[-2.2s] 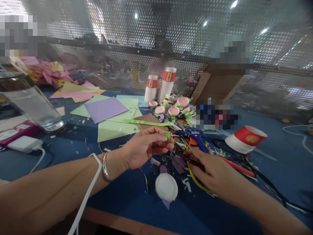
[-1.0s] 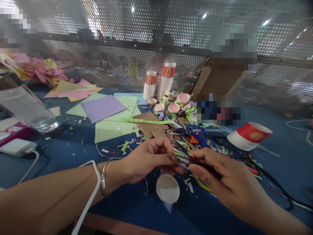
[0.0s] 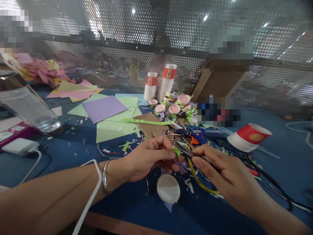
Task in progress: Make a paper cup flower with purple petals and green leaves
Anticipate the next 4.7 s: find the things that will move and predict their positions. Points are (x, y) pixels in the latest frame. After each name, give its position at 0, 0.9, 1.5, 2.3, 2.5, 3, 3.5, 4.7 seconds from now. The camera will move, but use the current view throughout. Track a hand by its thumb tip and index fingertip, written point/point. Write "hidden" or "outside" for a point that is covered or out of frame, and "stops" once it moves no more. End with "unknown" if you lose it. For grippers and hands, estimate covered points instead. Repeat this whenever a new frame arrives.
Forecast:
yellow-handled scissors: (198, 163) (200, 170) (200, 170) (198, 164) (198, 164) (199, 166) (196, 163) (197, 165)
small green paper piece: (176, 151) (179, 158) (178, 159) (177, 155) (178, 154) (177, 154) (175, 150) (178, 156)
left hand: (182, 155)/(169, 152) (183, 166)/(172, 158) (184, 163)/(172, 159) (184, 159)/(174, 156) (184, 156)/(172, 154) (189, 159)/(174, 158) (183, 152)/(171, 152) (187, 158)/(180, 159)
right hand: (192, 157)/(191, 165) (187, 166)/(192, 176) (189, 162)/(191, 175) (188, 161)/(189, 168) (188, 162)/(189, 169) (187, 162)/(189, 170) (189, 157)/(189, 164) (186, 160)/(187, 167)

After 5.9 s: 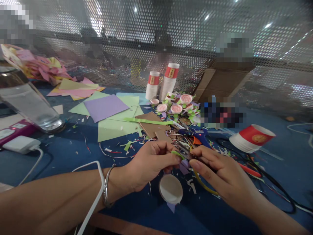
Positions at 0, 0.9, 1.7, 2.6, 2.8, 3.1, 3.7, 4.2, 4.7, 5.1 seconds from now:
yellow-handled scissors: (200, 164) (199, 165) (199, 164) (201, 171) (202, 171) (204, 169) (199, 163) (202, 159) stops
small green paper piece: (178, 154) (178, 154) (179, 155) (177, 163) (179, 164) (182, 162) (179, 146) (177, 140) (177, 138) (178, 141)
left hand: (186, 159)/(178, 160) (185, 160)/(178, 159) (190, 160)/(179, 159) (180, 173)/(179, 172) (182, 175)/(181, 172) (194, 175)/(183, 165) (184, 147)/(177, 147) (180, 142)/(174, 140) (179, 139)/(175, 139) (180, 142)/(175, 142)
right hand: (190, 160)/(188, 164) (188, 162)/(188, 167) (195, 152)/(193, 163) (181, 167)/(182, 167) (182, 168)/(183, 169) (185, 165)/(186, 166) (197, 154)/(189, 164) (201, 151)/(191, 167) (200, 150)/(192, 167) (202, 151)/(194, 168)

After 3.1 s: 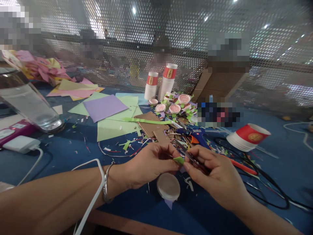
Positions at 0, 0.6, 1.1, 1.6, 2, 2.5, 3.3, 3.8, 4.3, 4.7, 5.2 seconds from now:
yellow-handled scissors: (200, 166) (195, 160) (197, 156) (198, 155) (198, 155) (199, 157) (196, 163) (194, 163) (198, 167) (193, 167) (195, 182)
small green paper piece: (179, 160) (177, 144) (174, 138) (174, 137) (175, 139) (176, 141) (181, 153) (180, 153) (174, 148) (174, 150) (175, 152)
left hand: (190, 172)/(180, 162) (181, 145)/(174, 145) (177, 140)/(172, 138) (176, 138)/(172, 137) (177, 141)/(172, 140) (178, 143)/(170, 137) (183, 157)/(169, 143) (181, 157)/(166, 142) (178, 150)/(170, 139) (178, 154)/(170, 145) (179, 156)/(175, 150)
right hand: (182, 163)/(184, 164) (194, 151)/(186, 162) (197, 149)/(188, 165) (197, 148)/(189, 165) (198, 149)/(191, 166) (196, 148)/(191, 167) (192, 154)/(193, 175) (189, 154)/(195, 174) (195, 146)/(198, 157) (180, 160)/(188, 162) (185, 160)/(187, 152)

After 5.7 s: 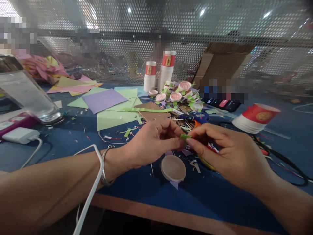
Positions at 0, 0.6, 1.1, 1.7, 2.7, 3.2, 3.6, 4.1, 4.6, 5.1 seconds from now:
left hand: (189, 144)/(183, 138) (180, 134)/(173, 133) (184, 140)/(180, 137) (191, 142)/(188, 137) (193, 141)/(188, 131) (197, 144)/(185, 133) (189, 144)/(186, 139) (181, 142)/(183, 145) (181, 146)/(181, 151) (179, 144)/(179, 148)
right hand: (190, 140)/(186, 143) (191, 141)/(186, 140) (190, 142)/(186, 144) (192, 142)/(191, 145) (193, 141)/(193, 143) (191, 140)/(191, 141) (189, 141)/(189, 143) (190, 142)/(190, 147) (192, 147)/(192, 154) (189, 144)/(191, 151)

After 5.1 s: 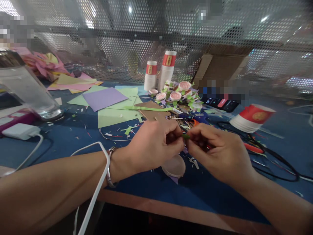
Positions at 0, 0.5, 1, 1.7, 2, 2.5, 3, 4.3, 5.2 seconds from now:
small green paper piece: (186, 136) (185, 139) (186, 137) (190, 138) (187, 137) (189, 138) (188, 134) (169, 141) (165, 144)
left hand: (180, 140)/(179, 145) (182, 143)/(181, 146) (179, 141)/(176, 146) (189, 143)/(183, 144) (187, 144)/(182, 144) (185, 142)/(183, 144) (191, 138)/(187, 134) (165, 141)/(167, 141) (162, 137)/(165, 140)
right hand: (189, 141)/(191, 148) (189, 143)/(189, 150) (191, 141)/(191, 148) (193, 142)/(194, 149) (191, 143)/(191, 148) (192, 138)/(193, 145) (192, 137)/(192, 144) (183, 144)/(185, 147) (179, 153)/(183, 160)

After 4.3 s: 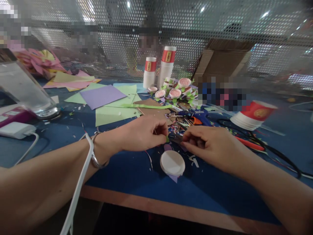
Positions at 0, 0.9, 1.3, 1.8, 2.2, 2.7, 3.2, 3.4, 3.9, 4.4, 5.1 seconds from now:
white paper cup base with purple petals: (172, 163) (174, 162) (179, 150) (175, 131) (176, 123) (178, 123) (175, 122) (176, 122) (176, 126) (180, 120) (184, 120)
left hand: (164, 139)/(166, 139) (161, 135)/(164, 138) (183, 138)/(173, 133) (179, 140)/(175, 119) (187, 133)/(172, 117) (187, 130)/(175, 122) (189, 129)/(180, 121) (188, 129)/(179, 117) (187, 112)/(184, 122) (186, 121)/(185, 116) (184, 109)/(184, 120)
right hand: (183, 142)/(184, 145) (178, 151)/(182, 158) (187, 141)/(189, 148) (193, 129)/(192, 133) (187, 133)/(190, 140) (189, 133)/(191, 139) (189, 132)/(193, 139) (189, 132)/(193, 140) (192, 126)/(193, 134) (191, 129)/(197, 140) (199, 127)/(203, 137)

